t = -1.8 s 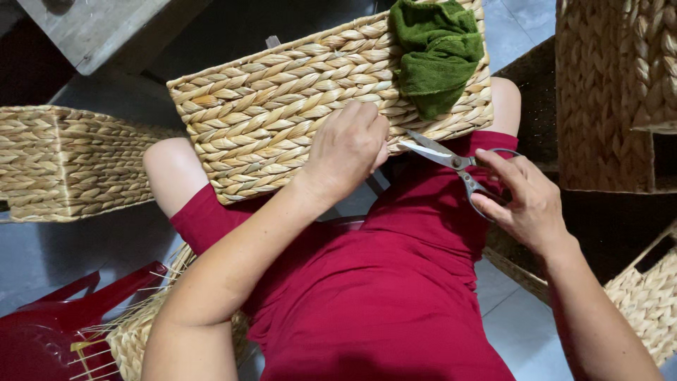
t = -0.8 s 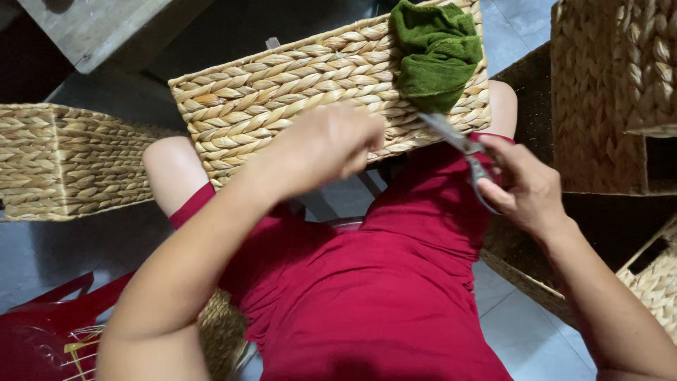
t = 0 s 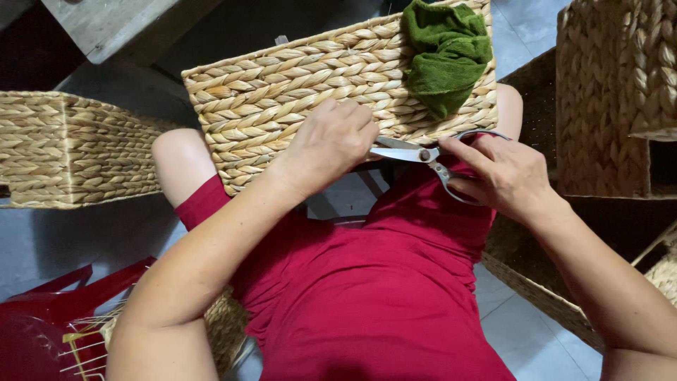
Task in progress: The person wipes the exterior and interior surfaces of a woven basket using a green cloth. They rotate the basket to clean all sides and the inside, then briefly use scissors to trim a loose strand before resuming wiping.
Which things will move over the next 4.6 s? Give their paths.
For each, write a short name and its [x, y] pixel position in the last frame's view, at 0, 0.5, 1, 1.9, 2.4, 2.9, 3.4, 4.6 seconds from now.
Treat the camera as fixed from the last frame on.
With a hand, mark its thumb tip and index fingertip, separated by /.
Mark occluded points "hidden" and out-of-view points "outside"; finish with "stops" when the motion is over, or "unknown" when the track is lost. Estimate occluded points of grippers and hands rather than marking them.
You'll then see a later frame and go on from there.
green cloth: [446, 56] [446, 56] [446, 56] [446, 56] [446, 56] [427, 55] [434, 66] [472, 90]
metal scissors: [431, 156] [416, 162] [452, 168] [291, 182] [57, 55] outside outside outside
left hand: [363, 139]/[360, 138] [369, 135]/[365, 131] [371, 194]/[384, 154] [349, 205]/[347, 193] [149, 81]/[156, 75] outside outside [212, 43]/[234, 67]
right hand: [454, 179]/[445, 139] [438, 185]/[430, 148] [462, 194]/[465, 160] [349, 210]/[342, 164] [439, 50]/outside [411, 87]/[436, 18] [437, 64]/[448, 23] [474, 93]/[482, 53]

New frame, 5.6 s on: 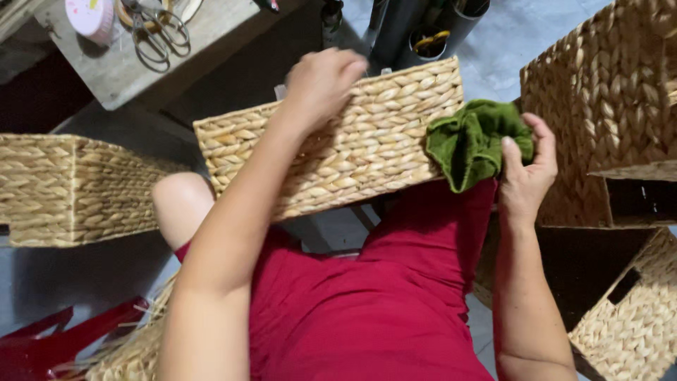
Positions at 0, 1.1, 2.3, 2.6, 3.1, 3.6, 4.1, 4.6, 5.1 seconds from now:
rectangular woven basket: [338, 140] [374, 130] [362, 196] [362, 190] [358, 198] [352, 195] [358, 196] [352, 200] [353, 190]
green cloth: [476, 143] [507, 144] [402, 155] [270, 226] [408, 176] [388, 188] [328, 184] [454, 102] [238, 232]
left hand: [358, 63]/[357, 66] [244, 79]/[266, 102] [248, 131]/[243, 170] [229, 143]/[224, 183] [243, 139]/[237, 177] [234, 145]/[233, 180] [227, 142]/[223, 180] [240, 144]/[241, 174] [220, 154]/[231, 191]
right hand: [498, 142]/[518, 114] [526, 141]/[507, 119] [397, 186]/[387, 152] [291, 287]/[265, 263] [393, 229]/[384, 206] [402, 227]/[393, 211] [324, 264]/[307, 242] [448, 128]/[444, 100] [284, 281]/[256, 275]

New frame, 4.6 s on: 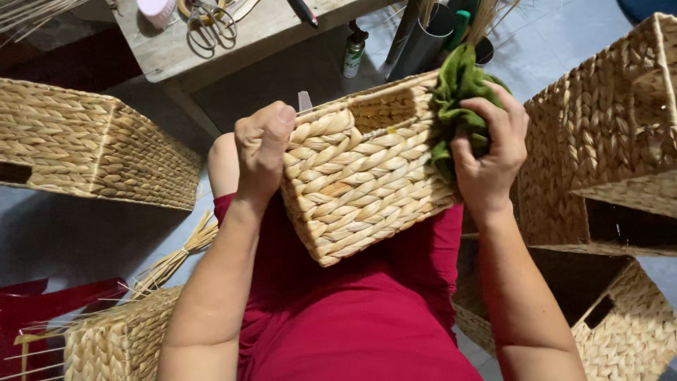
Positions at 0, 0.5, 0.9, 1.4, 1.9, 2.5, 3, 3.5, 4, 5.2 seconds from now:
rectangular woven basket: [376, 167] [375, 155] [376, 167] [375, 150] [377, 161] [372, 160] [375, 156] [373, 172] [370, 175] [375, 137]
green cloth: [463, 111] [270, 186] [466, 128] [303, 209] [423, 163] [420, 135] [282, 203] [496, 148] [420, 165] [538, 180]
left hand: [285, 112]/[275, 143] [267, 117]/[265, 156] [278, 114]/[283, 147] [265, 107]/[262, 145] [273, 106]/[270, 143] [274, 112]/[264, 146] [266, 112]/[268, 151] [294, 133]/[279, 159] [335, 168]/[338, 185] [218, 109]/[208, 66]
right hand: [456, 133]/[457, 107] [300, 240]/[281, 223] [467, 167]/[465, 138] [327, 255]/[316, 248] [411, 213]/[410, 193] [434, 168]/[429, 143] [313, 258]/[303, 249] [506, 169]/[507, 148] [426, 166]/[396, 123] [555, 187]/[534, 170]

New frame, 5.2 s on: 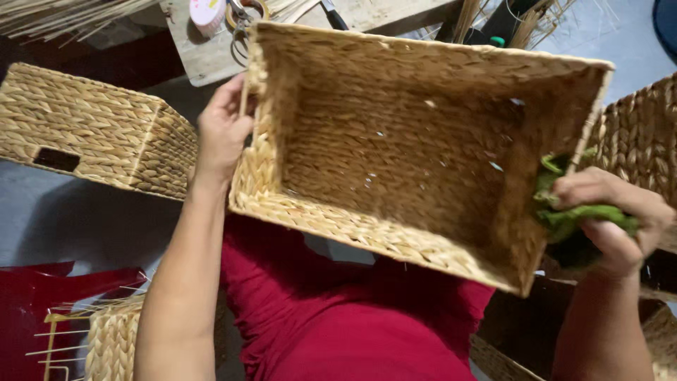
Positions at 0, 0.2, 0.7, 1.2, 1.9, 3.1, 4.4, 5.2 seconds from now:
rectangular woven basket: [407, 159] [374, 152] [400, 150] [392, 153] [386, 158] [396, 151] [388, 156] [388, 158]
green cloth: [571, 217] [522, 200] [297, 210] [412, 202] [416, 201] [299, 204] [420, 203] [425, 214]
left hand: [256, 118]/[252, 78] [245, 148]/[228, 104] [274, 165]/[267, 124] [276, 167]/[272, 122] [271, 169]/[267, 124] [276, 166]/[273, 117] [271, 167]/[266, 118] [271, 168]/[266, 119]
right hand: [589, 226]/[567, 205] [536, 190]/[524, 179] [304, 208]/[300, 179] [414, 212]/[420, 199] [413, 216]/[406, 197] [304, 211]/[295, 194] [422, 213]/[411, 199] [432, 227]/[418, 209]

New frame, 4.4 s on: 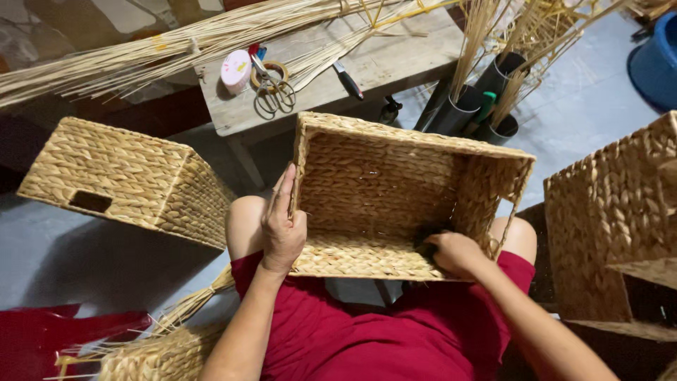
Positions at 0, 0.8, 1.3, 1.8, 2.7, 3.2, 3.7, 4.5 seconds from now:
rectangular woven basket: [400, 199] [400, 201] [398, 203] [403, 203] [405, 202] [398, 204] [392, 185] [365, 179]
green cloth: [428, 243] [435, 254] [329, 255] [355, 236] [312, 246] [419, 244] [404, 246] [390, 239]
left hand: [291, 210]/[290, 166] [291, 210]/[290, 167] [288, 213]/[285, 171] [292, 208]/[292, 166] [293, 209]/[293, 165] [293, 205]/[285, 174] [297, 167]/[301, 161] [341, 79]/[354, 68]
right hand: [431, 253]/[419, 240] [442, 267]/[427, 250] [347, 265]/[330, 248] [352, 245]/[352, 235] [325, 250]/[313, 238] [428, 253]/[416, 240] [421, 257]/[408, 247] [393, 257]/[389, 236]

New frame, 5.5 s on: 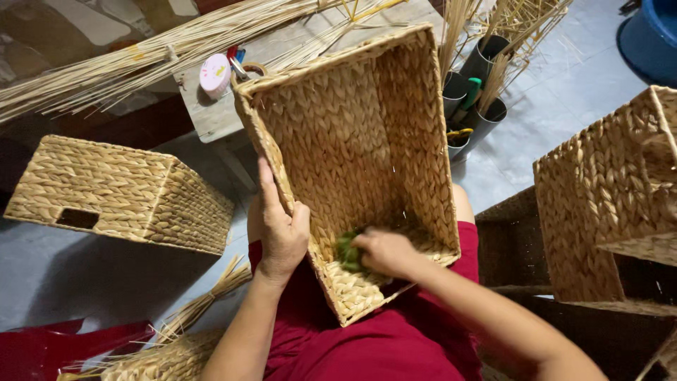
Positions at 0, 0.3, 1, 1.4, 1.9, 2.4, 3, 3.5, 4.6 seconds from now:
green cloth: [352, 251] [367, 234] [372, 233] [350, 243] [349, 245] [376, 230] [387, 225] [385, 220] [340, 249]
left hand: [296, 204]/[261, 156] [307, 202]/[276, 154] [300, 205]/[268, 155] [299, 205]/[266, 158] [307, 198]/[280, 148] [307, 201]/[276, 153] [304, 201]/[274, 155] [300, 208]/[266, 163] [300, 202]/[268, 157]
right hand: [371, 257]/[362, 244] [374, 239]/[375, 229] [380, 242]/[380, 230] [366, 255]/[363, 244] [328, 270]/[322, 254] [366, 252]/[362, 245] [383, 245]/[377, 235] [389, 235]/[380, 225] [341, 280]/[332, 258]

